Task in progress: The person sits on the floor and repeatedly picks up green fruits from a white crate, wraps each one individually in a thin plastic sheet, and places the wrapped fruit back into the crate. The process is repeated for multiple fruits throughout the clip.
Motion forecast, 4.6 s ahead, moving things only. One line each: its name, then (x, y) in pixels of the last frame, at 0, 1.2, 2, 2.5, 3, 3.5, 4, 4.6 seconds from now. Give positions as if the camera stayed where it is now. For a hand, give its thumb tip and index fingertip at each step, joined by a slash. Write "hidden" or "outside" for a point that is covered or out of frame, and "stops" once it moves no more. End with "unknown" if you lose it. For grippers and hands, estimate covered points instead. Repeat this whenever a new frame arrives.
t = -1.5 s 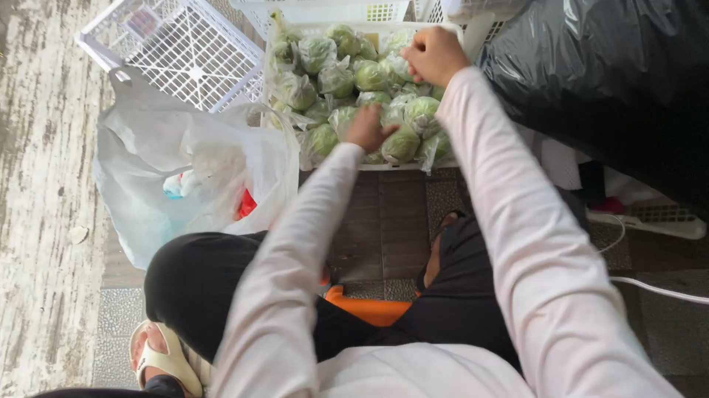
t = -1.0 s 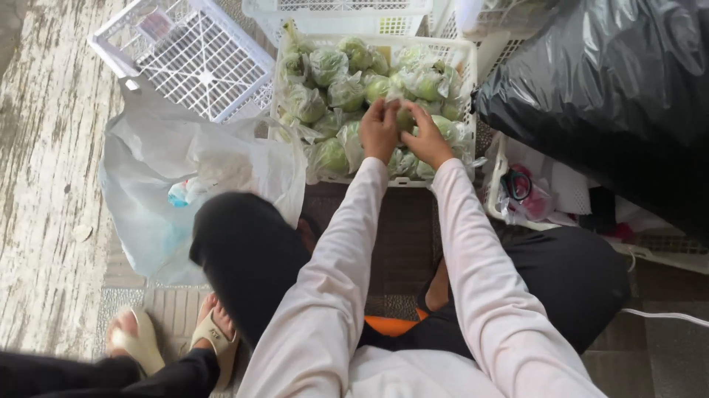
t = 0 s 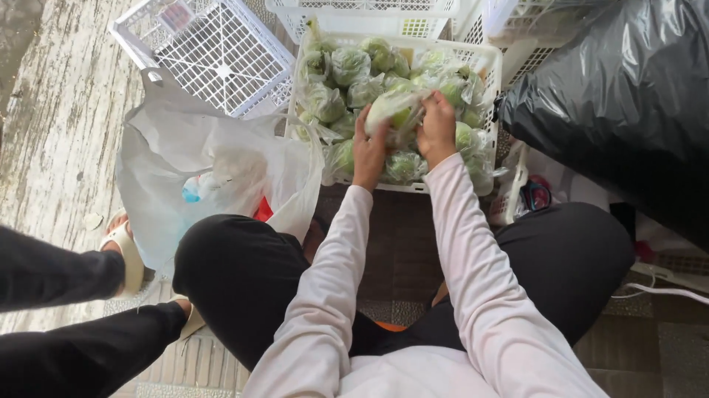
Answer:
green guava: (397, 114) (369, 145) (398, 123) (376, 7) outside (397, 12) (391, 10) (391, 10)
thin clear plastic wrapper: (392, 105) (375, 190) (223, 184) hidden hidden hidden hidden hidden
green guava: hidden (454, 144) (454, 144) (458, 141) (457, 145) (449, 122) (431, 118) (415, 142)
thin clear plastic wrapper: hidden (454, 147) (454, 147) (454, 144) (455, 147) (446, 126) (437, 113) (423, 128)
left hand: (388, 117)/(371, 104) (387, 171)/(356, 116) (265, 175)/(203, 169) (398, 8)/outside (404, 8)/outside (396, 16)/(387, 6) (429, 100)/(429, 96) (412, 122)/(404, 127)
right hand: (423, 96)/(426, 94) (402, 118)/(373, 106) (418, 113)/(402, 117) (445, 133)/(457, 108) (449, 147)/(449, 132) (482, 112)/(463, 107) (463, 102)/(453, 105) (416, 132)/(423, 127)

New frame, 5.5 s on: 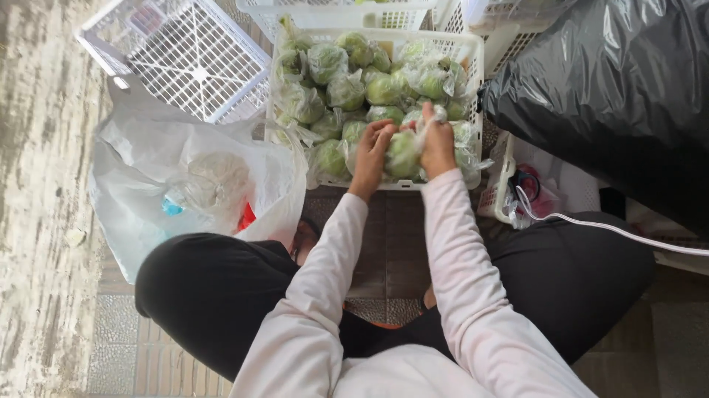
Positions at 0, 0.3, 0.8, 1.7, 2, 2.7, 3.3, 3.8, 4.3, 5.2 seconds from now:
green guava: (402, 155) (414, 162) (411, 121) (409, 102) (410, 40) outside hidden hidden hidden hidden
thin clear plastic wrapper: (417, 136) (426, 133) (394, 122) (456, 101) (471, 116) (412, 102) (247, 168) hidden hidden hidden
green guava: (431, 83) (431, 83) (431, 83) (431, 83) (431, 83) (431, 83) (447, 74) (412, 90) (401, 124) (407, 114)
thin clear plastic wrapper: (428, 81) (428, 81) (428, 81) (428, 81) (428, 81) (428, 81) (455, 57) (405, 79) (403, 94) (438, 87)
left hand: (391, 127)/(392, 120) (429, 160)/(408, 142) (374, 127)/(382, 123) (401, 113)/(400, 90) (405, 30)/(416, 32) (404, 107)/(423, 62) (265, 150)/(262, 148) (398, 86)/(388, 78) (388, 83)/(390, 99) (406, 115)/(410, 91)
right hand: (428, 100)/(420, 116) (428, 109)/(437, 109) (398, 129)/(408, 101) (449, 116)/(457, 107) (486, 106)/(482, 106) (441, 76)/(426, 70) (461, 54)/(472, 53) (399, 105)/(409, 87) (404, 107)/(425, 98) (450, 87)/(458, 99)

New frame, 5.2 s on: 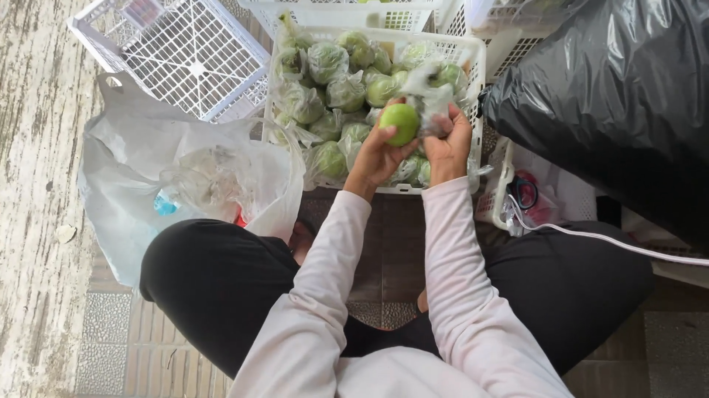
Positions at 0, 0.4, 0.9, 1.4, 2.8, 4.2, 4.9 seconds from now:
green guava: (399, 123) (386, 114) (380, 115) (371, 66) hidden hidden hidden
thin clear plastic wrapper: (430, 97) (423, 125) (417, 120) (429, 122) (241, 181) hidden hidden
thin clear plastic wrapper: hidden hidden hidden hidden (371, 150) (398, 83) (413, 104)
left hand: (397, 125)/(402, 100) (376, 106)/(383, 115) (382, 103)/(385, 104) (358, 54)/(380, 65) (246, 198)/(236, 190) (382, 98)/(387, 110) (413, 131)/(373, 115)
right hand: (442, 98)/(449, 110) (456, 109)/(425, 83) (383, 132)/(388, 136) (420, 128)/(419, 110) (368, 150)/(366, 144) (390, 121)/(408, 105) (423, 122)/(431, 118)

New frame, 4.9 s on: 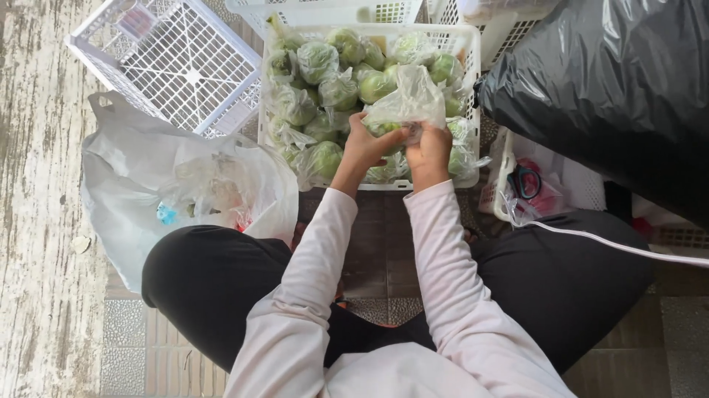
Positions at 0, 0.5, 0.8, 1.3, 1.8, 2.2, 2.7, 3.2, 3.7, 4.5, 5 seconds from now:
green guava: (384, 128) (388, 129) (388, 122) (394, 127) (377, 116) (385, 135) (381, 123) (386, 141) (360, 118) (390, 131) outside
thin clear plastic wrapper: (408, 102) (411, 104) (430, 102) (458, 106) (387, 116) (398, 104) (413, 108) (390, 120) (379, 107) (401, 108) (424, 118)
left hand: (407, 130)/(368, 115) (386, 140)/(390, 112) (380, 111)/(371, 103) (391, 142)/(386, 104) (394, 144)/(375, 100) (401, 147)/(383, 117) (396, 141)/(373, 99) (401, 157)/(383, 124) (376, 133)/(356, 101) (403, 148)/(385, 105) outside
right hand: (420, 119)/(427, 114) (416, 113)/(410, 103) (433, 105)/(391, 102) (445, 113)/(437, 120) (403, 110)/(388, 98) (382, 111)/(388, 111) (390, 117)/(396, 90) (387, 109)/(384, 115) (380, 112)/(371, 91) (395, 96)/(395, 99) (434, 103)/(418, 105)

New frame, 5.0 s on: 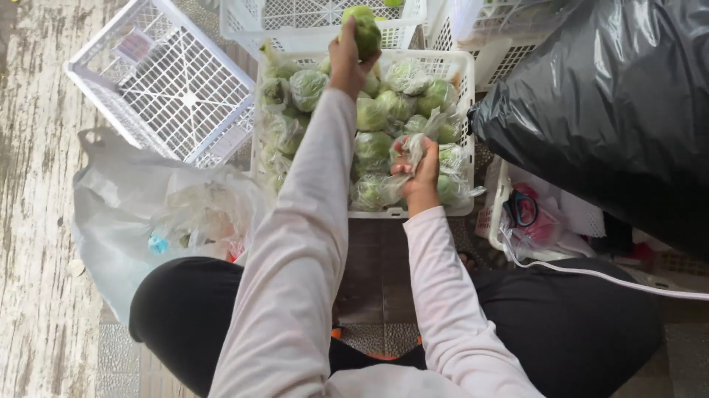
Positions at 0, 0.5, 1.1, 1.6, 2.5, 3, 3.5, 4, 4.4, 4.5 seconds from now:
green guava: (364, 38) (352, 17) hidden hidden hidden hidden hidden hidden hidden hidden
thin clear plastic wrapper: (412, 153) (398, 153) (241, 210) hidden hidden hidden hidden hidden hidden hidden
green guava: (293, 215) (293, 215) (293, 215) (333, 186) (398, 198) (385, 191) (378, 186) (373, 138) (347, 7) outside
thin clear plastic wrapper: (292, 216) (292, 216) (292, 216) (333, 179) (413, 180) (403, 171) (410, 167) (426, 137) (419, 126) (422, 119)
left hand: (355, 18)/(348, 32) (347, 7)/(342, 15) (225, 223)/(211, 211) (230, 168)/(225, 162) (429, 170)/(423, 164) (413, 188)/(385, 144) (377, 159)/(396, 156) (400, 127)/(387, 113) (327, 7)/(337, 27) (339, 5)/(338, 26)
right hand: (422, 137)/(405, 139) (408, 135)/(392, 137) (376, 138)/(377, 135) (360, 162)/(368, 139) (420, 149)/(426, 156) (414, 163)/(420, 162) (428, 148)/(424, 138) (438, 137)/(443, 129) (436, 141)/(432, 133) (433, 136)/(431, 128)

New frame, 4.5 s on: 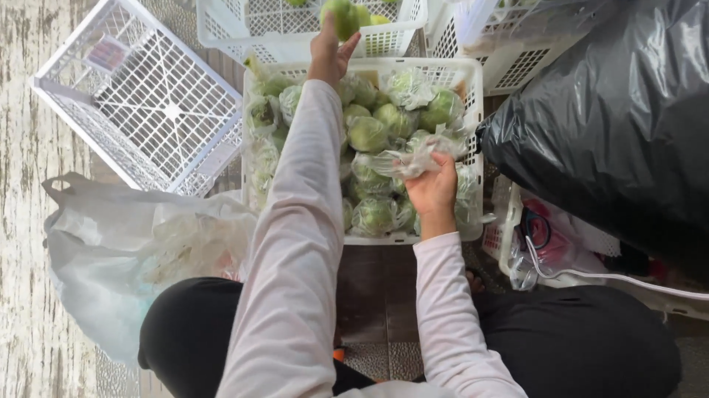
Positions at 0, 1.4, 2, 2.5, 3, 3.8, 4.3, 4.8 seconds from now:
thin clear plastic wrapper: (421, 157) (174, 268) hidden hidden hidden hidden hidden hidden
green guava: (376, 216) (383, 175) (377, 191) (388, 201) (380, 187) (377, 180) (387, 178) (350, 32)
thin clear plastic wrapper: (377, 217) (376, 173) (373, 174) (393, 181) (388, 174) (360, 143) (389, 132) (466, 141)
left hand: (329, 11)/(328, 29) (377, 218)/(352, 165) (350, 164)/(356, 169) (384, 172)/(386, 172) (391, 207)/(372, 195) (348, 151)/(352, 155) (395, 174)/(374, 157) (324, 21)/(334, 33)
right hand: (432, 155)/(430, 145) (400, 164)/(381, 173) (365, 202)/(371, 169) (404, 175)/(408, 177) (404, 181)/(406, 169) (394, 163)/(370, 165) (408, 151)/(404, 148) (489, 150)/(456, 153)

